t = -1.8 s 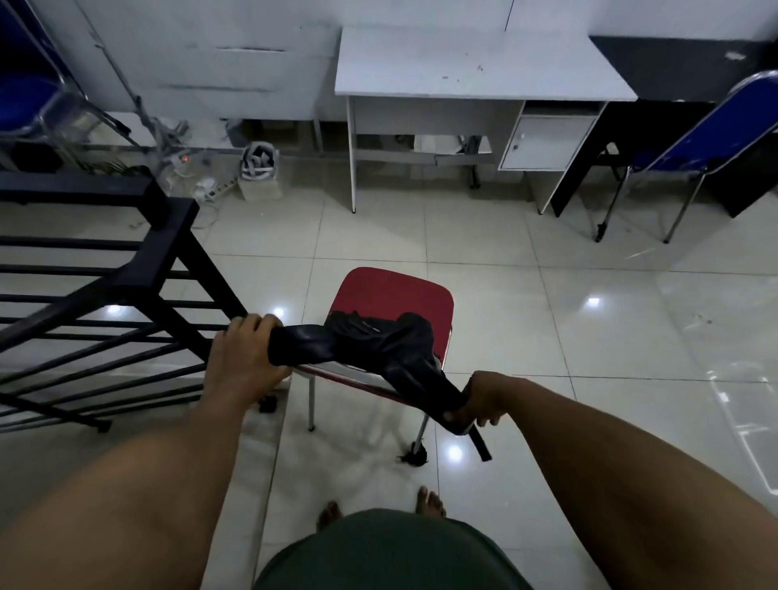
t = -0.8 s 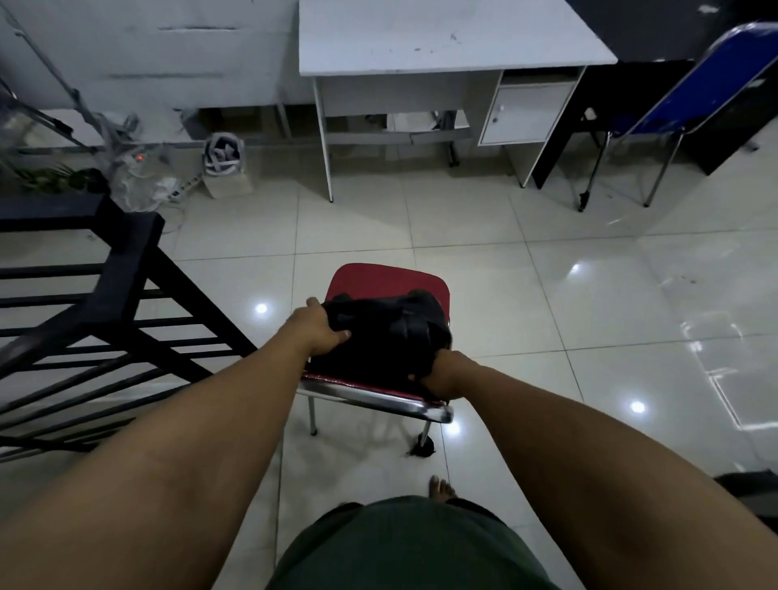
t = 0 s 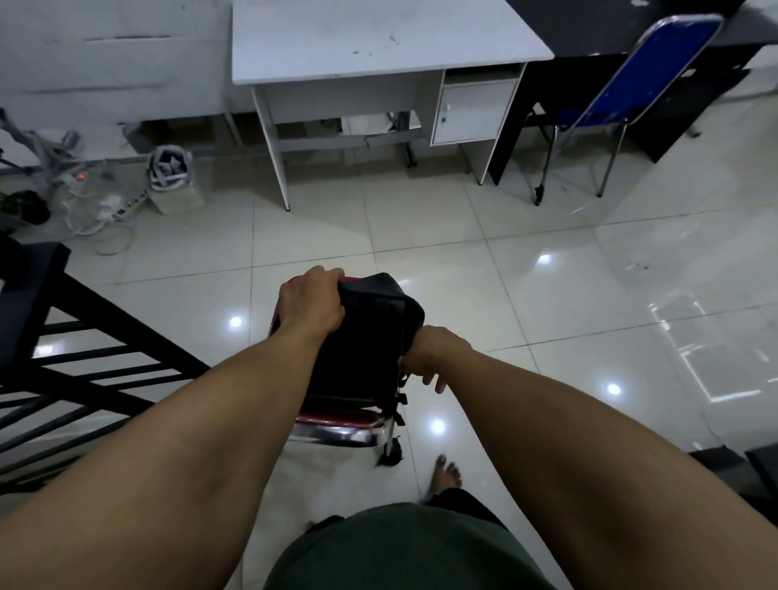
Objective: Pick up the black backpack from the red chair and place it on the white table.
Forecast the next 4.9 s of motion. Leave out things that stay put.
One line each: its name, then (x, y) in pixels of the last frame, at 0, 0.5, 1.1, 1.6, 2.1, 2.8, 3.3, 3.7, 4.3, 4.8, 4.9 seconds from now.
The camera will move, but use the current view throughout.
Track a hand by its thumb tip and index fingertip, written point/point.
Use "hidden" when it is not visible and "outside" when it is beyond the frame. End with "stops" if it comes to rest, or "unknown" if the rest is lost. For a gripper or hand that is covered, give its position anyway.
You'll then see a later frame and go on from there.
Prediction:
black backpack: (362, 347) (444, 319) (531, 227) (529, 188) (547, 125) (575, 54) outside outside outside outside outside
left hand: (328, 302)/(338, 293) (432, 224)/(428, 223) (499, 129)/(486, 119) (509, 114)/(494, 119) (538, 59)/(528, 69) outside/(548, 4) outside outside outside outside outside
right hand: (408, 363)/(414, 363) (401, 274)/(425, 252) (554, 162)/(539, 151) (561, 139)/(547, 121) (581, 89)/(565, 70) (599, 13)/(583, 3) outside outside outside outside outside

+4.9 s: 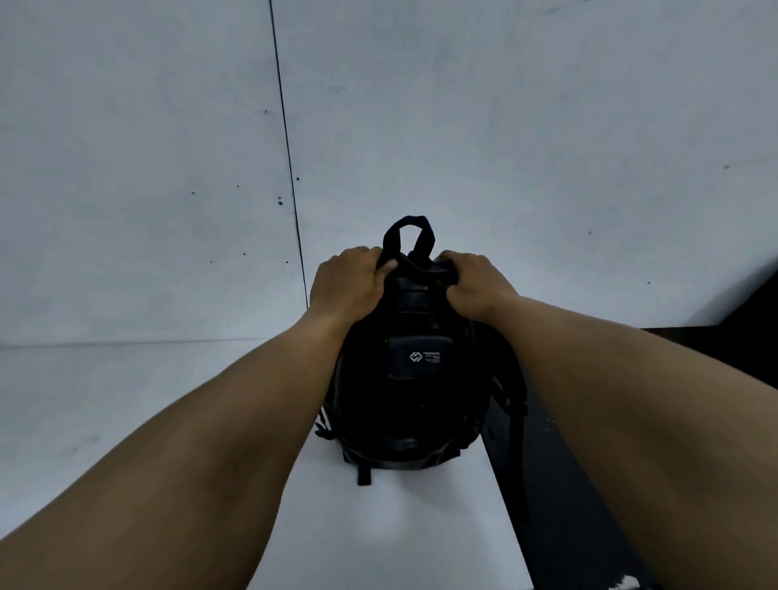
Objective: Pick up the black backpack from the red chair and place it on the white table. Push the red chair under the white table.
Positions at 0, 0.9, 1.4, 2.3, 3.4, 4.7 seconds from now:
black backpack: (410, 365) (407, 348) (403, 350) (399, 338) (400, 313) (407, 297)
left hand: (391, 256)/(377, 265) (392, 212)/(380, 222) (394, 217)/(361, 211) (389, 245)/(373, 221) (388, 321)/(375, 324) outside
right hand: (453, 285)/(432, 271) (429, 233)/(419, 228) (421, 231)/(436, 217) (424, 237)/(426, 224) (400, 323)/(404, 322) outside

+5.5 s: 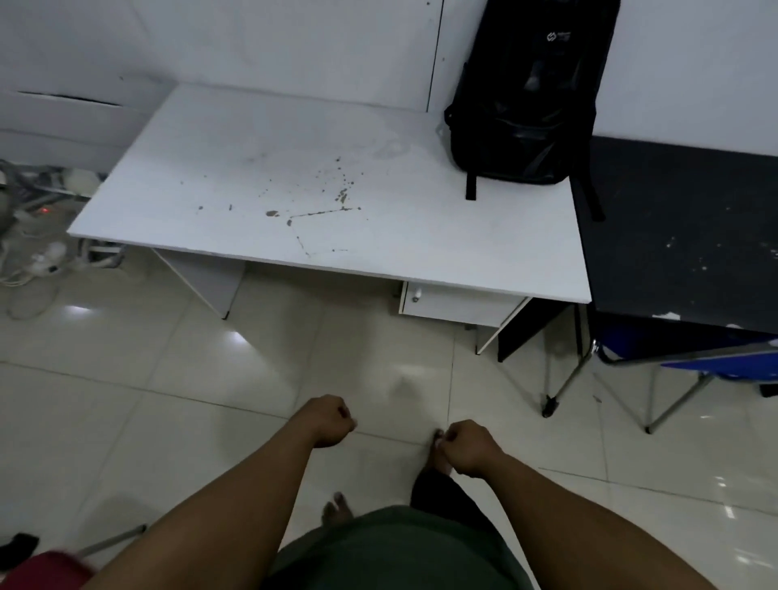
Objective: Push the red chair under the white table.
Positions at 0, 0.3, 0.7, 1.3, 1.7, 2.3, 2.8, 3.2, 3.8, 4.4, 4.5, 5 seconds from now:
red chair with chrome frame: (49, 574) (49, 574) (49, 574) (49, 574) (49, 574) (49, 574) (49, 574) (49, 574) (49, 574) outside outside outside
left hand: (356, 419)/(346, 417) (299, 477)/(288, 472) (304, 540)/(293, 534) outside outside outside outside outside outside outside outside outside
right hand: (441, 445)/(445, 454) (400, 496)/(407, 499) (410, 551)/(420, 557) outside outside outside outside outside outside outside outside unknown

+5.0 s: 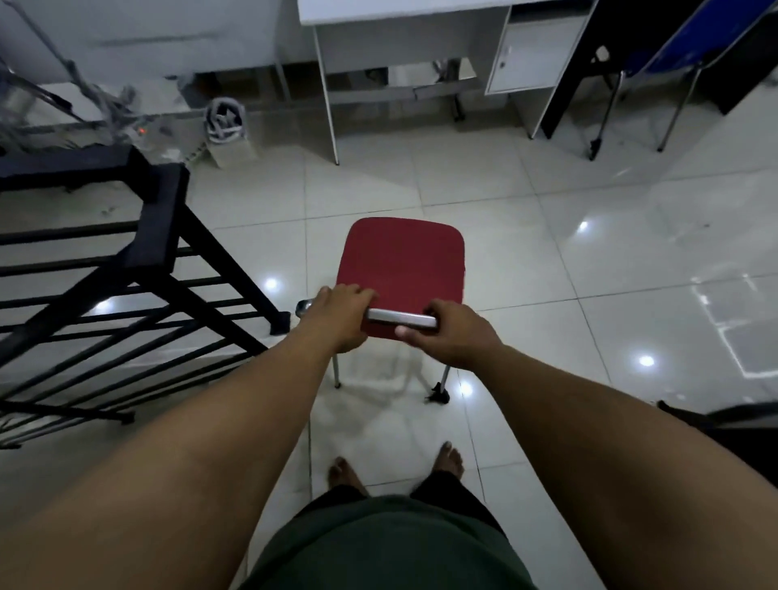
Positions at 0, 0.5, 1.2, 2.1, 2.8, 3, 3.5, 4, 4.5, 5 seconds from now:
red chair with chrome frame: (396, 290) (397, 287) (402, 279) (410, 248) (418, 220) (418, 221) (421, 211) (421, 182) (419, 156) (421, 136)
left hand: (366, 330)/(376, 297) (346, 317)/(365, 307) (360, 300)/(377, 283) (375, 248)/(390, 237) (403, 199)/(411, 190) (406, 199)/(415, 190) (409, 186)/(420, 177) (411, 143)/(419, 137) (413, 108)/(421, 102) (422, 79)/(427, 73)
right hand: (397, 331)/(424, 328) (428, 327)/(420, 324) (424, 306)/(421, 296) (431, 254)/(432, 248) (453, 201)/(454, 198) (458, 202)/(457, 199) (461, 189)/(457, 183) (458, 143)/(460, 141) (456, 105)/(458, 104) (462, 73)/(462, 74)

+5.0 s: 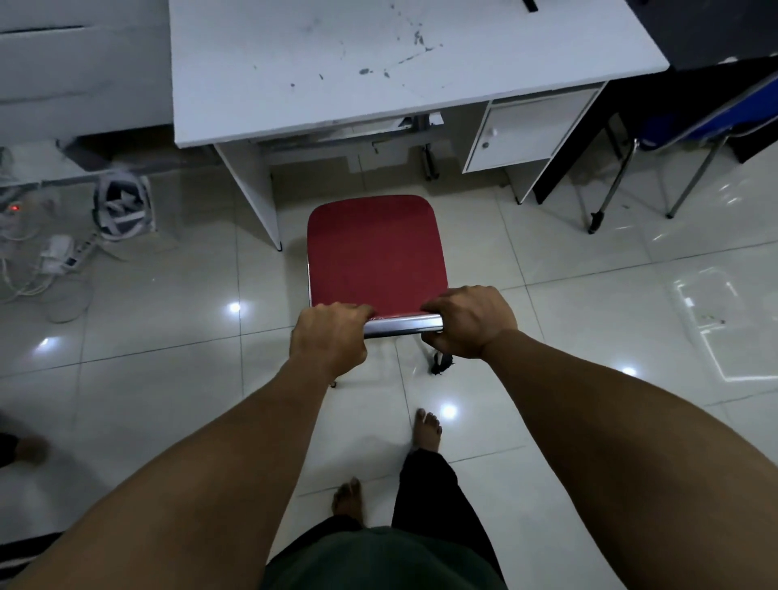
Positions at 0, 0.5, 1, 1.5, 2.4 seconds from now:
red chair with chrome frame: (378, 268) (393, 206) (390, 162) (376, 106) (382, 96)
left hand: (358, 338)/(367, 316) (367, 273)/(374, 255) (368, 229)/(376, 206) (356, 139)/(364, 123) (350, 117)/(360, 100)
right hand: (424, 330)/(426, 317) (429, 260)/(432, 255) (424, 213)/(425, 203) (401, 134)/(401, 126) (403, 100)/(400, 97)

